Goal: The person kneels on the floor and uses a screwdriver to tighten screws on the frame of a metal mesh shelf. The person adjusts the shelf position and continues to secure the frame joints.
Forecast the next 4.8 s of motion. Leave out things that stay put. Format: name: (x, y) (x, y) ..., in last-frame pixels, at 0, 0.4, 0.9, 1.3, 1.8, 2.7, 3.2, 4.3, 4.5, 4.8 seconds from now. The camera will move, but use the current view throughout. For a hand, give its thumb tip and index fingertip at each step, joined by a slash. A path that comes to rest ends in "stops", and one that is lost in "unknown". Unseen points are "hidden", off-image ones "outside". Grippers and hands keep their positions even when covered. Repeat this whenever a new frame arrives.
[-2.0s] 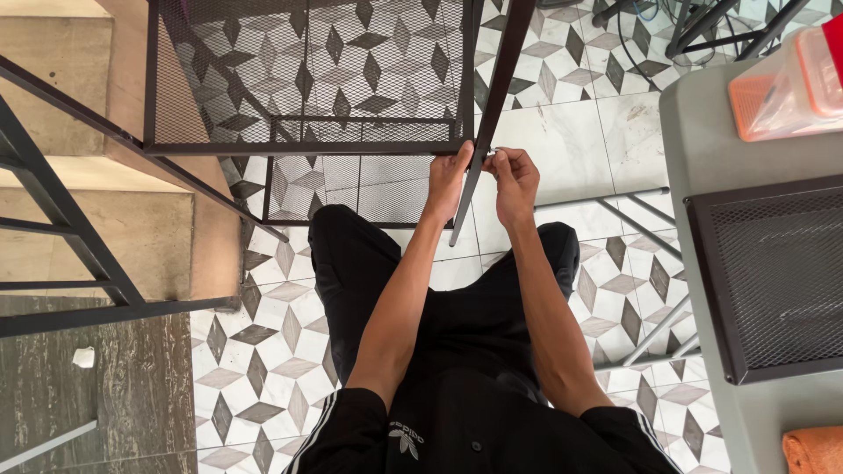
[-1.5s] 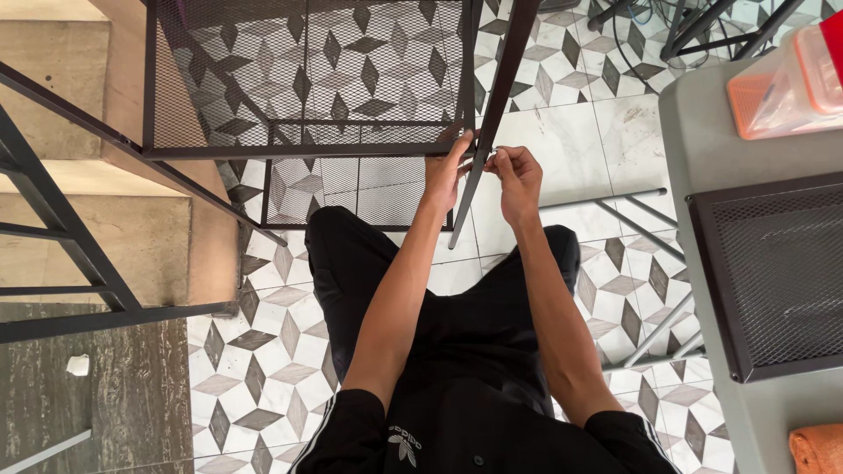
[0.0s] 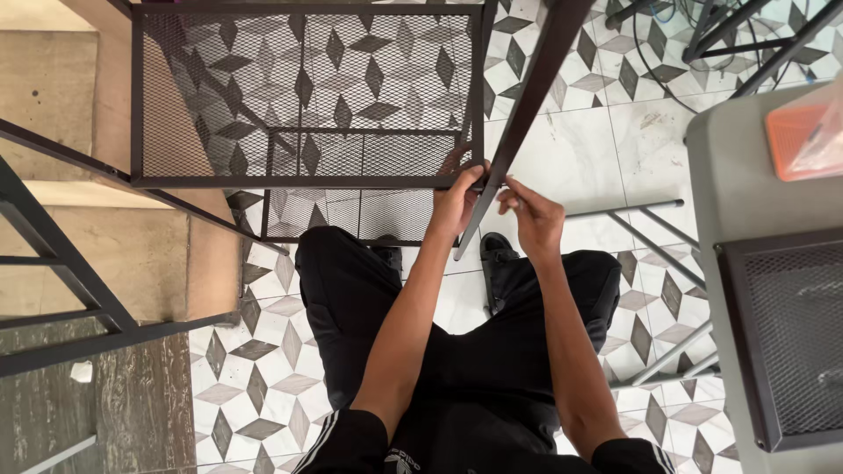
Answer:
small silver hex key: (508, 192) (509, 173) (513, 175) (509, 182) (504, 184) (510, 202) (506, 178) (511, 177) (519, 169) (512, 177)
left hand: (476, 168)/(473, 148) (478, 162)/(484, 160) (481, 167)/(482, 157) (482, 164)/(486, 162) (479, 165)/(481, 160) (478, 157)/(478, 162) (478, 153)/(481, 163) stops
right hand: (508, 195)/(506, 177) (511, 163)/(511, 147) (516, 176)/(512, 158) (512, 175)/(508, 171) (507, 178)/(501, 183) (503, 219)/(507, 178) (508, 175)/(502, 175) (512, 160)/(518, 148) (515, 162)/(513, 157) (515, 182)/(511, 161)

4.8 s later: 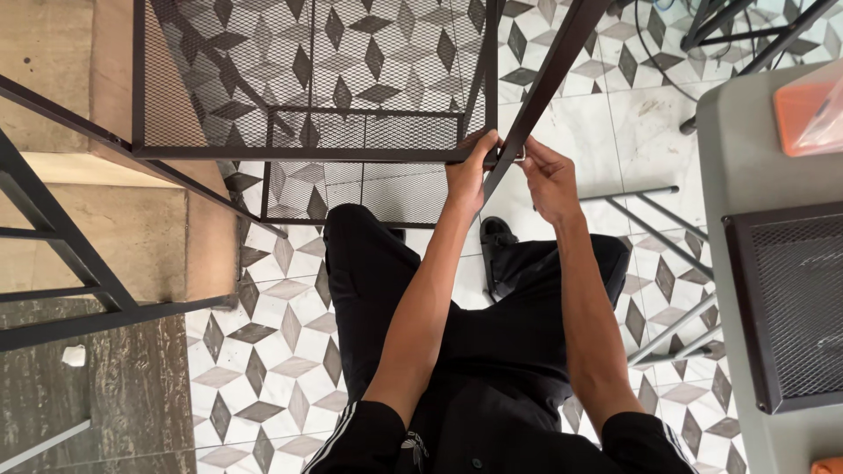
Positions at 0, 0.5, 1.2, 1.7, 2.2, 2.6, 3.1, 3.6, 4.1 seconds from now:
small silver hex key: (522, 155) (519, 159) (518, 162) (525, 173) (524, 175) (521, 156) (518, 158) (513, 164) (521, 158)
right hand: (524, 161)/(521, 139) (519, 155)/(517, 146) (522, 158)/(516, 155) (528, 161)/(522, 159) (526, 178)/(522, 153) (528, 147)/(522, 148) (517, 141)/(518, 133) (517, 161)/(510, 153) (525, 155)/(519, 158)

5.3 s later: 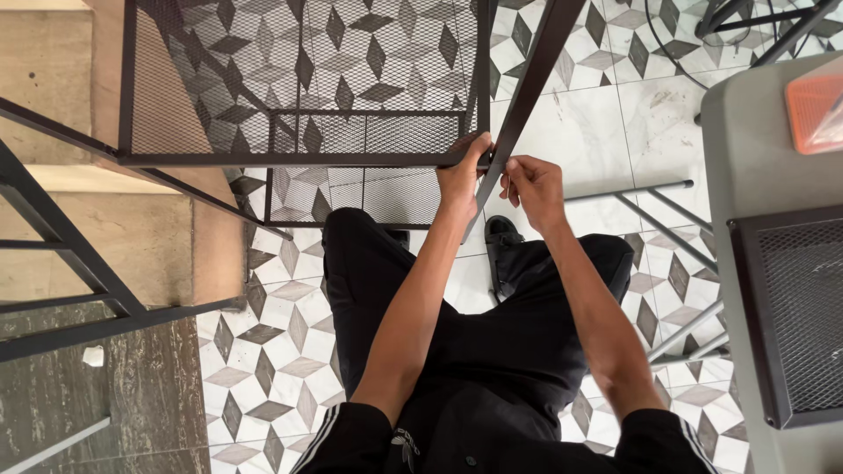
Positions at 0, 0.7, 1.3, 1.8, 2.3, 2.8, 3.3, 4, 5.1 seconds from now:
small silver hex key: (508, 176) (511, 165) (514, 160) (516, 162) (518, 181) (517, 168) (525, 141) (517, 161) (521, 160)
right hand: (509, 161)/(499, 171) (512, 162)/(512, 158) (515, 161)/(518, 159) (515, 164)/(517, 170) (528, 170)/(513, 159) (520, 167)/(517, 159) (518, 147)/(518, 173) (519, 146)/(516, 161) (520, 160)/(519, 157)

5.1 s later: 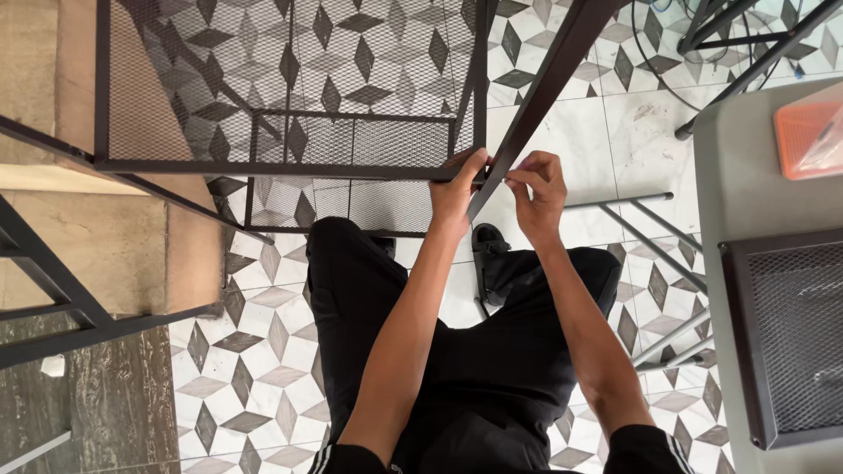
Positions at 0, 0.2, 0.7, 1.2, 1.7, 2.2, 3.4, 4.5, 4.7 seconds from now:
black metal mesh shelf rack: (292, 76) (295, 74) (299, 64) (291, 64) (278, 79) (280, 88) (286, 80) stops
small silver hex key: (510, 178) (511, 178) (509, 179) (504, 180) (501, 182) (500, 190) (501, 203) (508, 185) (509, 184)
right hand: (509, 177)/(508, 175) (510, 174)/(512, 173) (510, 172)/(513, 174) (511, 175)/(508, 182) (504, 180)/(502, 188) (503, 184)/(499, 192) (505, 202)/(504, 177) (513, 183)/(509, 180) (514, 184)/(508, 178)

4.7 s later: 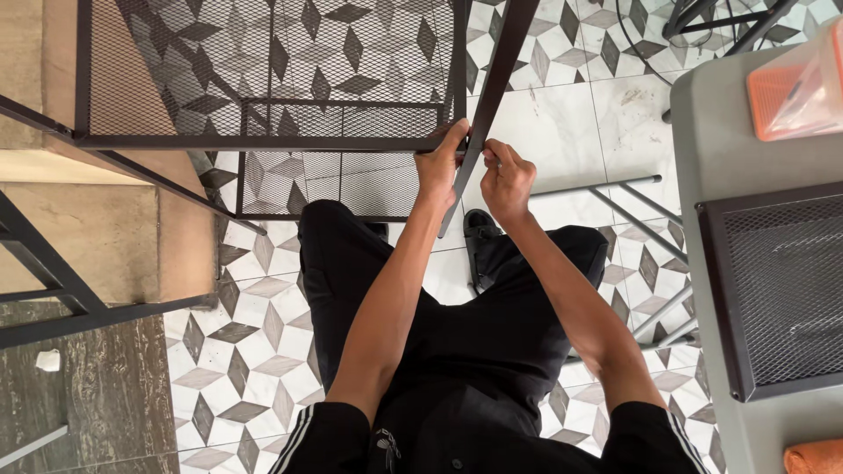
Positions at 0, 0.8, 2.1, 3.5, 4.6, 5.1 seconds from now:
black metal mesh shelf rack: (271, 50) (265, 58) (294, 50) (372, 11) (360, 60) (360, 60)
small silver hex key: (489, 151) (526, 170) hidden hidden (679, 194) (697, 207)
left hand: (464, 124)/(468, 129) (441, 132)/(446, 126) (157, 153)/(140, 148) (227, 122)/(213, 116) (457, 134)/(446, 119) (754, 97)/(770, 91)
right hand: (494, 152)/(488, 145) (512, 154)/(502, 141) (523, 105)/(513, 118) (609, 65)/(589, 79) (671, 195)/(653, 195) (687, 213)/(667, 213)

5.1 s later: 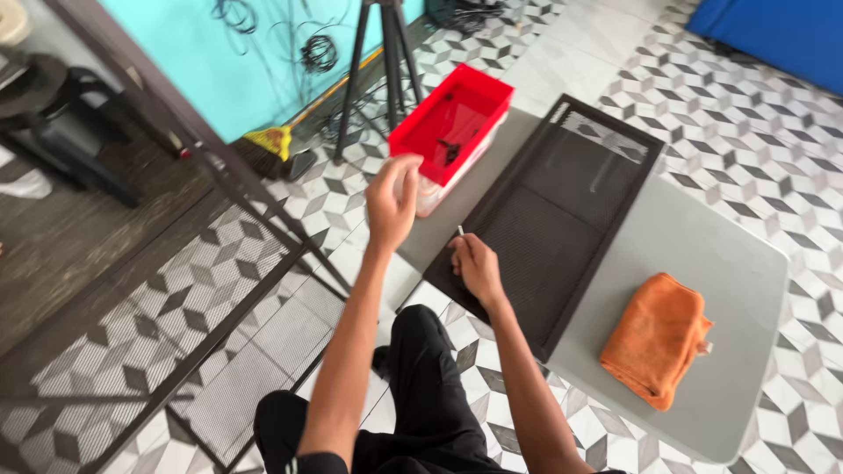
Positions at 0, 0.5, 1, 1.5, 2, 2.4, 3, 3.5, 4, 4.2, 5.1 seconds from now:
black metal mesh shelf rack: (138, 329) (138, 329) (138, 329) (138, 329) (138, 329) (138, 329) (138, 329) (109, 274) (92, 277) (91, 284) (114, 300)
small silver hex key: (461, 232) (467, 225) (467, 222) (475, 221) (462, 227) (297, 303) (150, 385) hidden hidden hidden hidden
small black screw: hidden hidden hidden (447, 127) (311, 245) (154, 383) outside (58, 444) (47, 452) (44, 458) (65, 460)
left hand: (409, 172)/(413, 164) (440, 149)/(452, 140) (439, 148)/(447, 136) (446, 129)/(447, 119) (311, 245)/(310, 241) (142, 388)/(143, 378) (46, 467)/(25, 462) (69, 433)/(49, 430) (57, 439)/(42, 437) (56, 446)/(38, 443) (75, 447)/(58, 446)
right hand: (458, 240)/(451, 247) (464, 231)/(458, 241) (464, 227)/(457, 238) (471, 227)/(464, 230) (457, 234)/(449, 238) (282, 306)/(285, 312) (132, 393)/(150, 395) (109, 378)/(147, 383) (105, 383)/(138, 386) (103, 388)/(134, 392) (112, 384)/(143, 390)

